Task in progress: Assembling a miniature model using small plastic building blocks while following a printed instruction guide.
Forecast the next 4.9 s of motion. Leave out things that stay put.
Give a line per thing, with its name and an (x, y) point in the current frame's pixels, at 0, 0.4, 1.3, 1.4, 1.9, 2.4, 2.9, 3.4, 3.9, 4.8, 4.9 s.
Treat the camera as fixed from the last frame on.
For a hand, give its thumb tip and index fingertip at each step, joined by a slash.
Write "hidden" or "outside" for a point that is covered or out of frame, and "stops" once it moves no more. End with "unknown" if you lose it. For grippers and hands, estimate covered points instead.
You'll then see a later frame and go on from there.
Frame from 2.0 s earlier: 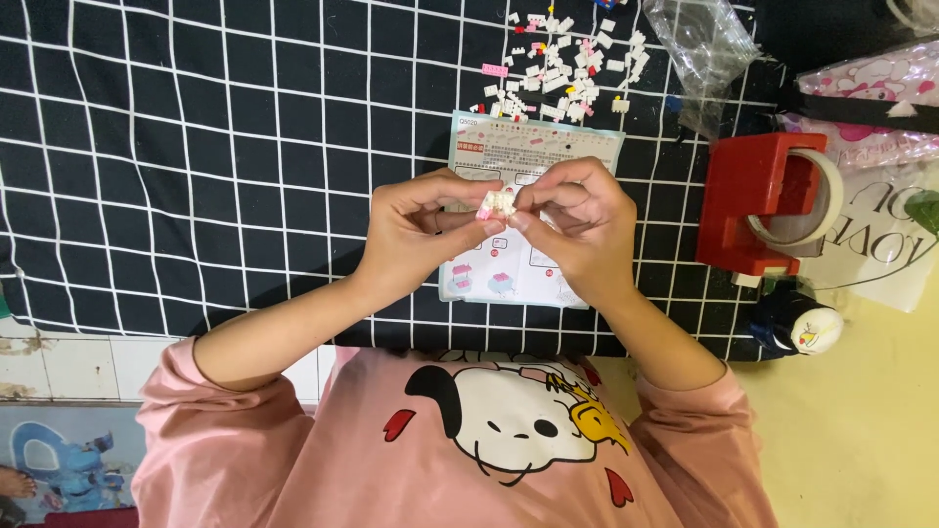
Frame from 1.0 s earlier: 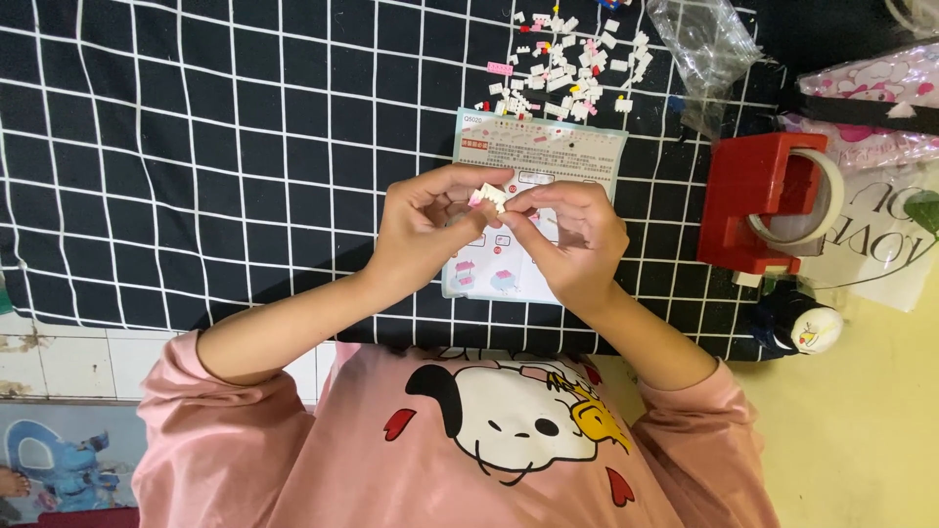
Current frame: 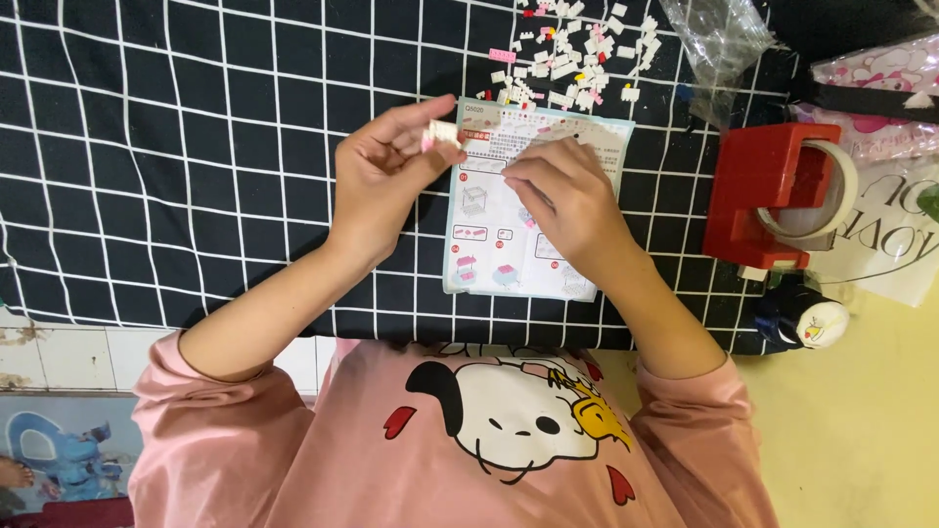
white and pink block model: (440, 136) (487, 183) (499, 201) (500, 202) (498, 211) (489, 213) (489, 191) (460, 124) (482, 153) (499, 180) (501, 181)
tiny pink block: hidden hidden hidden hidden hidden hidden hidden (534, 213) (531, 212) (528, 192) (525, 191)
tiny white block: hidden (512, 190) (517, 201) (518, 202) (514, 208) (507, 213) hidden hidden hidden hidden hidden
left hand: (458, 152)/(452, 102) (499, 203)/(500, 160) (512, 225)/(516, 181) (511, 226)/(516, 183) (507, 229)/(514, 195) (500, 216)/(509, 201) (498, 204)/(510, 176) (463, 151)/(466, 99) (485, 180)/(487, 124) (500, 206)/(499, 162) (503, 207)/(500, 163)
right hand: (510, 179)/(507, 173) (518, 199)/(515, 192) (519, 212)/(536, 187) (521, 212)/(543, 184) (518, 217)/(546, 193) (510, 226)/(526, 199) (525, 197)/(544, 171) (546, 228)/(536, 222) (537, 217)/(532, 215) (532, 197)/(538, 186) (531, 196)/(534, 188)

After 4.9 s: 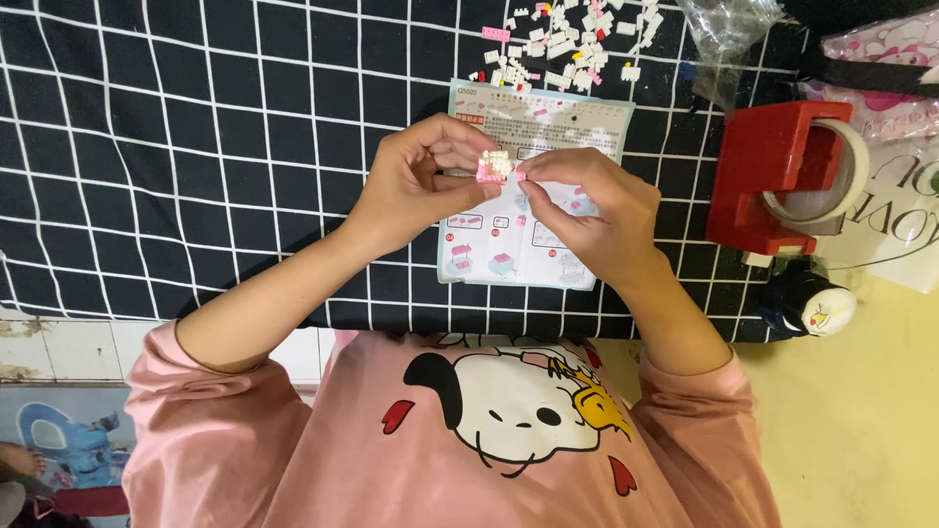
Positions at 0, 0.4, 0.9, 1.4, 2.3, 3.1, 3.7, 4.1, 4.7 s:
white and pink block model: (494, 166) (469, 131) (460, 121) (467, 130) (470, 139) (488, 169) (497, 183) (496, 173) (506, 148)
tiny pink block: (519, 176) (566, 148) (642, 120) (627, 128) (616, 138) (528, 186) (513, 187) (514, 181) (526, 164)
left hand: (498, 193)/(493, 147) (477, 159)/(469, 114) (466, 138)/(458, 103) (473, 152)/(466, 114) (476, 164)/(463, 127) (490, 196)/(481, 158) (500, 210)/(490, 169) (507, 190)/(500, 165) (521, 161)/(509, 136)
right hand: (526, 182)/(528, 173) (568, 146)/(584, 150) (640, 116)/(658, 115) (625, 129)/(645, 119) (610, 141)/(638, 127) (526, 196)/(540, 181) (515, 193)/(526, 178) (512, 189)/(528, 166) (517, 168)/(530, 140)

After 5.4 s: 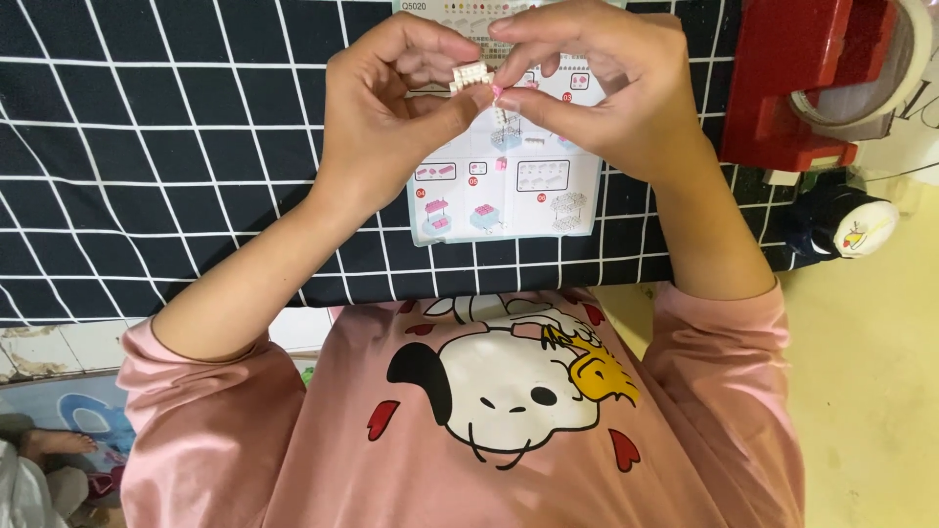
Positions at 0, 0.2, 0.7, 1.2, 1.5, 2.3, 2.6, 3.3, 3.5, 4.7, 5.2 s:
left hand: (495, 92)/(472, 58) (494, 93)/(471, 59) (499, 92)/(474, 60) (497, 86)/(473, 59) (495, 89)/(470, 58) (500, 103)/(479, 35) (503, 103)/(483, 31) (501, 95)/(483, 29) (501, 93)/(482, 27) (498, 97)/(479, 34) (495, 104)/(476, 37)
right hand: (491, 98)/(499, 35) (490, 99)/(494, 38) (494, 102)/(503, 27) (495, 96)/(505, 19) (492, 97)/(508, 4) (497, 107)/(511, 34) (502, 107)/(514, 34) (502, 98)/(514, 21) (502, 98)/(514, 21) (499, 95)/(517, 30) (494, 103)/(518, 45)

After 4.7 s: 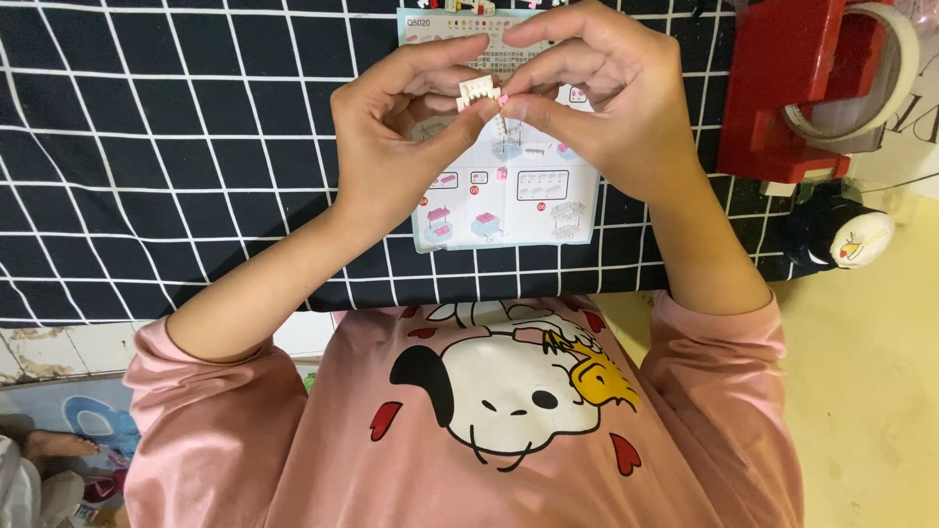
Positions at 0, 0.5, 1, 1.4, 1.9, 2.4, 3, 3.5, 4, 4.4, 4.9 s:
white and pink block model: (477, 92) (476, 96) (481, 115) (480, 117) (480, 128) (483, 151) (510, 210) (515, 219) (493, 173) (484, 118) (485, 150)
tiny pink block: (503, 100) (502, 104) (506, 128) (506, 126) (507, 134) hidden hidden hidden hidden hidden hidden
left hand: (498, 108)/(480, 48) (494, 115)/(476, 51) (490, 125)/(491, 86) (497, 134)/(490, 87) (500, 139)/(488, 102) (490, 160)/(484, 136) (493, 202)/(503, 210) (501, 212)/(515, 218) (496, 174)/(505, 154) (496, 147)/(481, 85) (489, 157)/(490, 119)
right hand: (498, 106)/(516, 44) (494, 114)/(517, 58) (504, 138)/(528, 73) (506, 136)/(530, 80) (505, 137)/(526, 114) (506, 165)/(508, 131) (522, 224)/(534, 233) (524, 235)/(530, 238) (511, 170)/(516, 196) (507, 138)/(509, 106) (494, 170)/(500, 148)

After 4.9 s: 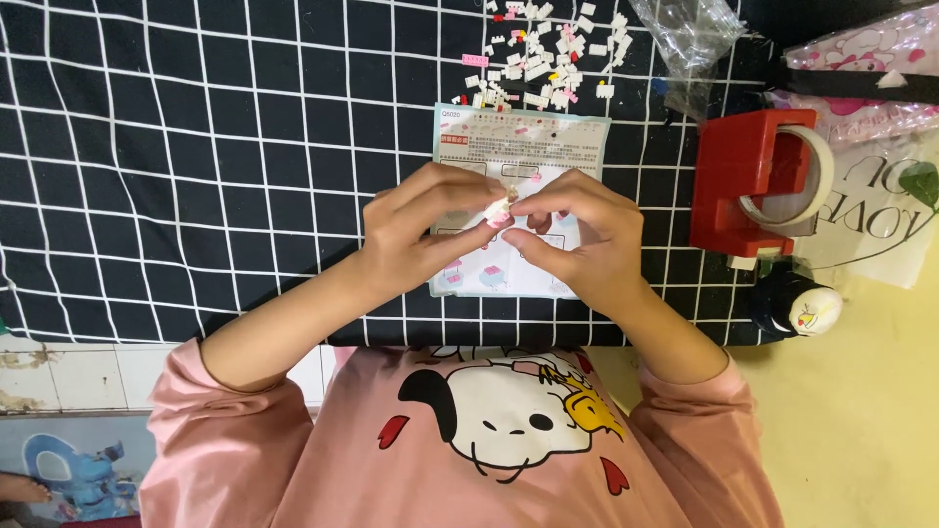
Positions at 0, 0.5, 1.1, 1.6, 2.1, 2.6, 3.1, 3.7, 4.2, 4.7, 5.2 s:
white and pink block model: (499, 213) (499, 220) (499, 213) (503, 204) (505, 214) (503, 217) (472, 178) (463, 185) stops
left hand: (501, 219)/(505, 190) (495, 218)/(503, 209) (507, 228)/(513, 198) (505, 223)/(516, 202) (506, 239)/(516, 218) (507, 238)/(515, 223) (470, 198)/(470, 190) (467, 199)/(465, 194) (470, 209)/(465, 185) (471, 208)/(472, 174) (465, 205)/(472, 174)
right hand: (504, 229)/(510, 212) (512, 218)/(509, 210) (510, 217)/(510, 205) (512, 216)/(509, 203) (519, 225)/(512, 227) (516, 227)/(506, 228) (607, 35)/(585, 29) (543, 87)/(532, 80) (540, 98)/(544, 104) (532, 196)/(532, 183) (527, 202)/(526, 183)

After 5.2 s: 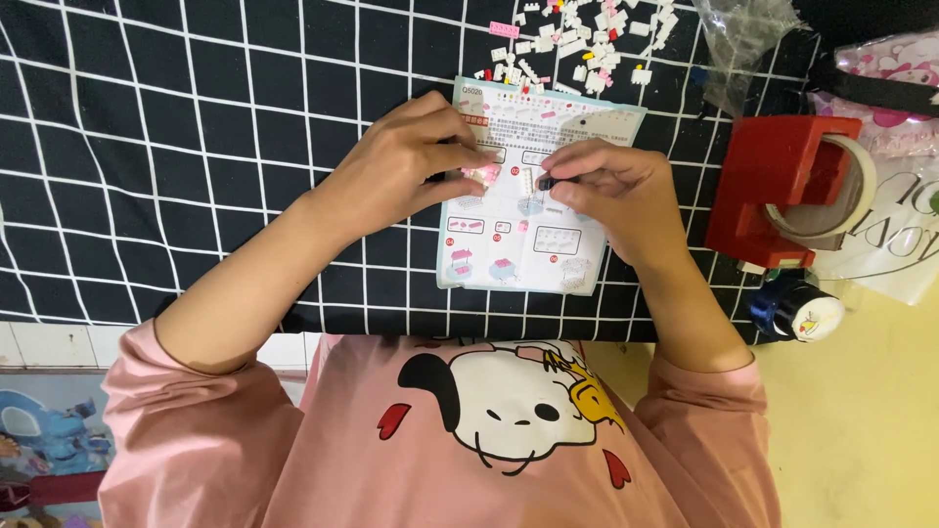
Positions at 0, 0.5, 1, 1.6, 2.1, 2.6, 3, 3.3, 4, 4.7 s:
tiny pink block: hidden hidden hidden hidden hidden hidden hidden hidden (502, 166) (535, 189)
black brick separator tool: (546, 183) (508, 173) (502, 176) (500, 174) (496, 171) (514, 169) (526, 201) (525, 207) (567, 139) (575, 134)
left hand: (483, 193)/(495, 160) (490, 187)/(495, 154) (493, 195)/(494, 155) (489, 178)/(496, 166) (490, 178)/(496, 165) (494, 178)/(496, 159) (510, 215)/(517, 195) (507, 214)/(518, 209) (506, 173)/(502, 120) (481, 201)/(493, 150)
right hand: (550, 193)/(552, 174) (516, 185)/(516, 174) (520, 191)/(511, 187) (528, 191)/(509, 180) (517, 187)/(507, 184) (531, 171)/(519, 164) (535, 211)/(529, 198) (541, 219)/(537, 208) (543, 179)/(524, 166) (529, 200)/(536, 186)

